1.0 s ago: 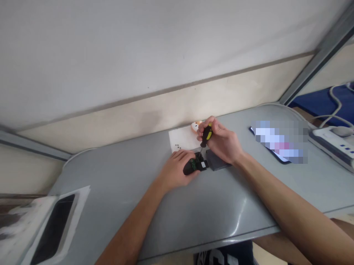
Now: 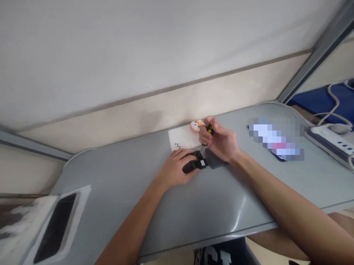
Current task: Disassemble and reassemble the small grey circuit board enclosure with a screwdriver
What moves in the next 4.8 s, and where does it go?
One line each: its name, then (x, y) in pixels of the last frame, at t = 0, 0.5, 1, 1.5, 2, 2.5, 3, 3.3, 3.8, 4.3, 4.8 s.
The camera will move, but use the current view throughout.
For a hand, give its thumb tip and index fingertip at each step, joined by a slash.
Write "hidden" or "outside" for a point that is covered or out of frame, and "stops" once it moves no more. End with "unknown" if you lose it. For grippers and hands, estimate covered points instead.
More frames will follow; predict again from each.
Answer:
black and yellow screwdriver: (208, 133) (208, 132) (208, 131) (208, 132) (207, 132) (208, 131) (203, 137) (202, 141) (198, 148) (206, 134) (207, 134)
green circuit board: (197, 162) (195, 160) (193, 159) (193, 159) (193, 159) (193, 159) (194, 160) (195, 168) (197, 170) (198, 161) (198, 162)
left hand: (197, 169)/(199, 161) (195, 164)/(197, 158) (172, 147)/(171, 133) (173, 149)/(177, 135) (171, 150)/(178, 134) (178, 150)/(172, 166) (187, 156)/(185, 160) (186, 157)/(191, 141) (202, 179)/(203, 163) (202, 169)/(198, 160) (199, 168)/(201, 160)
right hand: (212, 117)/(211, 128) (216, 112)/(207, 127) (212, 114)/(208, 126) (212, 116)/(208, 126) (211, 115)/(209, 127) (213, 115)/(209, 127) (210, 120)/(201, 131) (207, 123)/(201, 133) (201, 138)/(192, 147) (209, 120)/(209, 129) (210, 118)/(209, 127)

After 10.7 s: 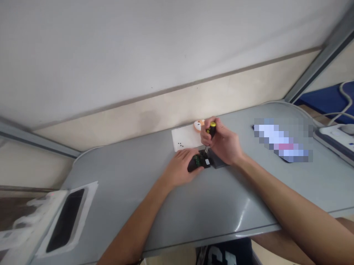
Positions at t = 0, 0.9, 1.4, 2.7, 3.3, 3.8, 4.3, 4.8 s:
black and yellow screwdriver: (211, 132) (219, 126) (227, 122) (236, 134) (200, 141) (191, 140) stops
left hand: (202, 168)/(201, 155) (196, 159)/(196, 161) (190, 144)/(191, 145) (202, 166)/(201, 149) (181, 154)/(186, 157) stops
right hand: (215, 118)/(210, 130) (227, 109)/(220, 121) (233, 105)/(227, 116) (227, 136)/(224, 137) (205, 118)/(203, 134) (191, 119)/(195, 134) stops

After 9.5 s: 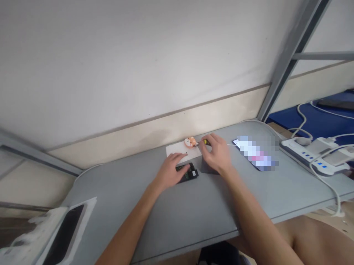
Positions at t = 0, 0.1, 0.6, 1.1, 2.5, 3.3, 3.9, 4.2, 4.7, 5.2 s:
black and yellow screwdriver: (208, 142) (212, 149) (220, 163) (220, 164) (213, 165) (213, 166) stops
green circuit board: (189, 172) (190, 172) (191, 169) (201, 192) (201, 190) (201, 190) (200, 190) stops
grey enclosure lid with red lettering: (208, 166) (208, 166) (210, 165) (210, 167) (200, 167) stops
left hand: (189, 165)/(188, 155) (195, 179)/(192, 161) (196, 176)/(195, 161) (209, 205)/(206, 185) (190, 191)/(193, 176) (188, 189)/(192, 177) (189, 190)/(192, 184) (188, 192)/(189, 190) (177, 175)/(181, 173) (180, 180)/(180, 171)
right hand: (202, 142)/(201, 144) (206, 149)/(206, 149) (218, 162)/(214, 160) (216, 162)/(213, 161) (206, 166)/(207, 164) (206, 167)/(204, 164) (207, 167)/(204, 166) (207, 167)/(205, 166) (206, 167)/(204, 167) (204, 169)/(203, 168)

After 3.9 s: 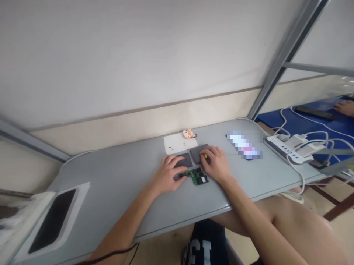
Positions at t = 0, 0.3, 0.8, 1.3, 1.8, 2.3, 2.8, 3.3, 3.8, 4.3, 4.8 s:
left hand: (186, 176)/(189, 171) (185, 177)/(186, 176) (175, 162)/(179, 161) (177, 167)/(177, 159) (177, 168)/(178, 160) (174, 162)/(177, 155) (172, 160)/(175, 155) (173, 165)/(175, 157) (174, 169)/(176, 156) stops

